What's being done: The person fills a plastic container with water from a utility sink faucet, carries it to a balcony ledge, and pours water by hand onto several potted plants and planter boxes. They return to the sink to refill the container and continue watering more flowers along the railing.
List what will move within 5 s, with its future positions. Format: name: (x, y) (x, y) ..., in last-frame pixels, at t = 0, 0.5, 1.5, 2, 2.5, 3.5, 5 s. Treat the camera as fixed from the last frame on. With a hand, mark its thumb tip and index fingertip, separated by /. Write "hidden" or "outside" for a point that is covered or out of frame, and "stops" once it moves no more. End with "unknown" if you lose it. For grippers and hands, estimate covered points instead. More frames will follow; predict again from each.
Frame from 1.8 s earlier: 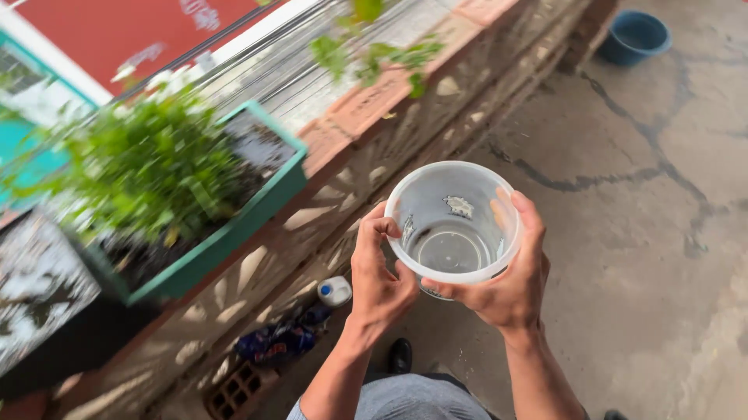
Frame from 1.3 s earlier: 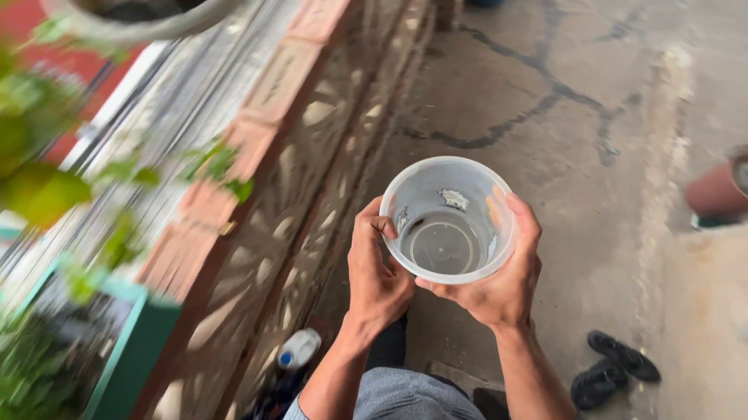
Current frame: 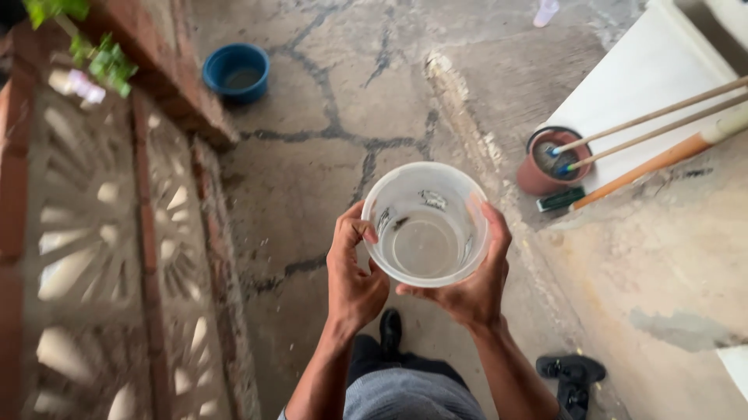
clear round plastic container: (425, 228) (451, 133) (493, 57) (535, 27) (589, 4) (571, 86) outside
left hand: (385, 255)/(375, 239) (409, 155)/(409, 135) (459, 69)/(463, 54) (501, 37)/(507, 22) (556, 13)/outside (603, 83)/(597, 80) outside
right hand: (403, 291)/(486, 205) (422, 180)/(500, 123) (464, 91)/(537, 56) (506, 56)/(579, 24) (601, 10)/(629, 17) (590, 64)/(568, 74) outside

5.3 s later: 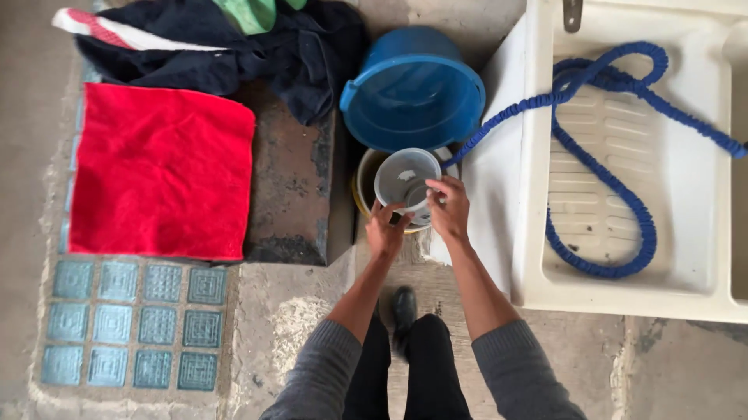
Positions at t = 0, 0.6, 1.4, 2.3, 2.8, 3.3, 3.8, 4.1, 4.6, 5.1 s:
clear round plastic container: (409, 182) (413, 196) (409, 210) (406, 212) (430, 213) (436, 215) (431, 213) (430, 216) (431, 221) (419, 197)
left hand: (413, 214)/(402, 204) (414, 216)/(409, 213) (416, 229)/(414, 233) (416, 240)/(414, 237) (420, 245)/(408, 218) (424, 246)/(413, 226) (417, 244)/(408, 225) (416, 246)/(409, 226) (416, 253)/(409, 232) (407, 243)/(388, 218)
right hand: (429, 190)/(429, 180) (424, 191)/(431, 183) (421, 202)/(421, 208) (425, 224)/(431, 230) (444, 233)/(446, 234) (447, 237)/(452, 240) (441, 237)/(447, 239) (441, 238)/(447, 243) (442, 244)/(450, 248) (438, 231)/(456, 241)

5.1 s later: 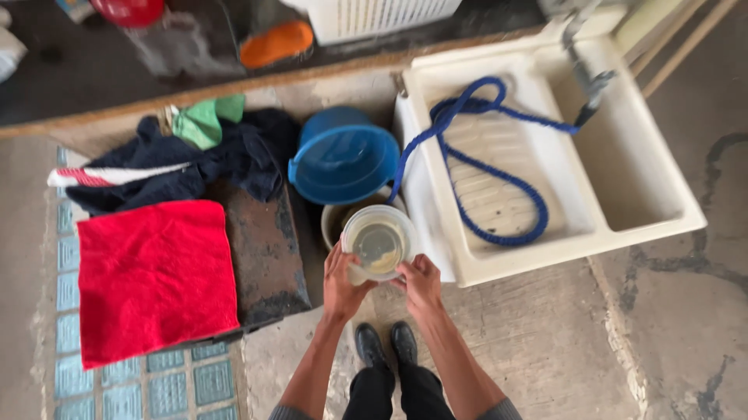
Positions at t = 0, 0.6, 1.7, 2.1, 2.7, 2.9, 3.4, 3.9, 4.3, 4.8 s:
clear round plastic container: (379, 243) (453, 321) outside outside outside hidden hidden hidden hidden hidden
left hand: (378, 279)/(359, 262) (446, 389)/(405, 370) outside outside outside unknown
right hand: (399, 265)/(414, 269) (480, 365)/(490, 319) outside outside outside unknown

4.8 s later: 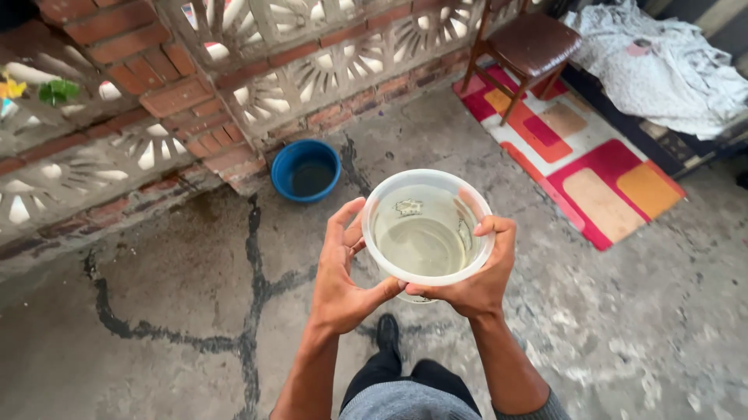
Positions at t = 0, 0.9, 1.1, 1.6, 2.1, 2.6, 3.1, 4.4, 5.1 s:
clear round plastic container: (425, 233) (398, 68) (378, 45) outside outside outside outside outside outside
left hand: (410, 280)/(360, 200) (392, 100)/(334, 63) (374, 75)/(317, 46) (216, 17)/outside outside outside outside outside outside
right hand: (411, 286)/(476, 225) (396, 107)/(433, 53) (378, 81)/(412, 29) (226, 25)/outside outside outside outside outside outside

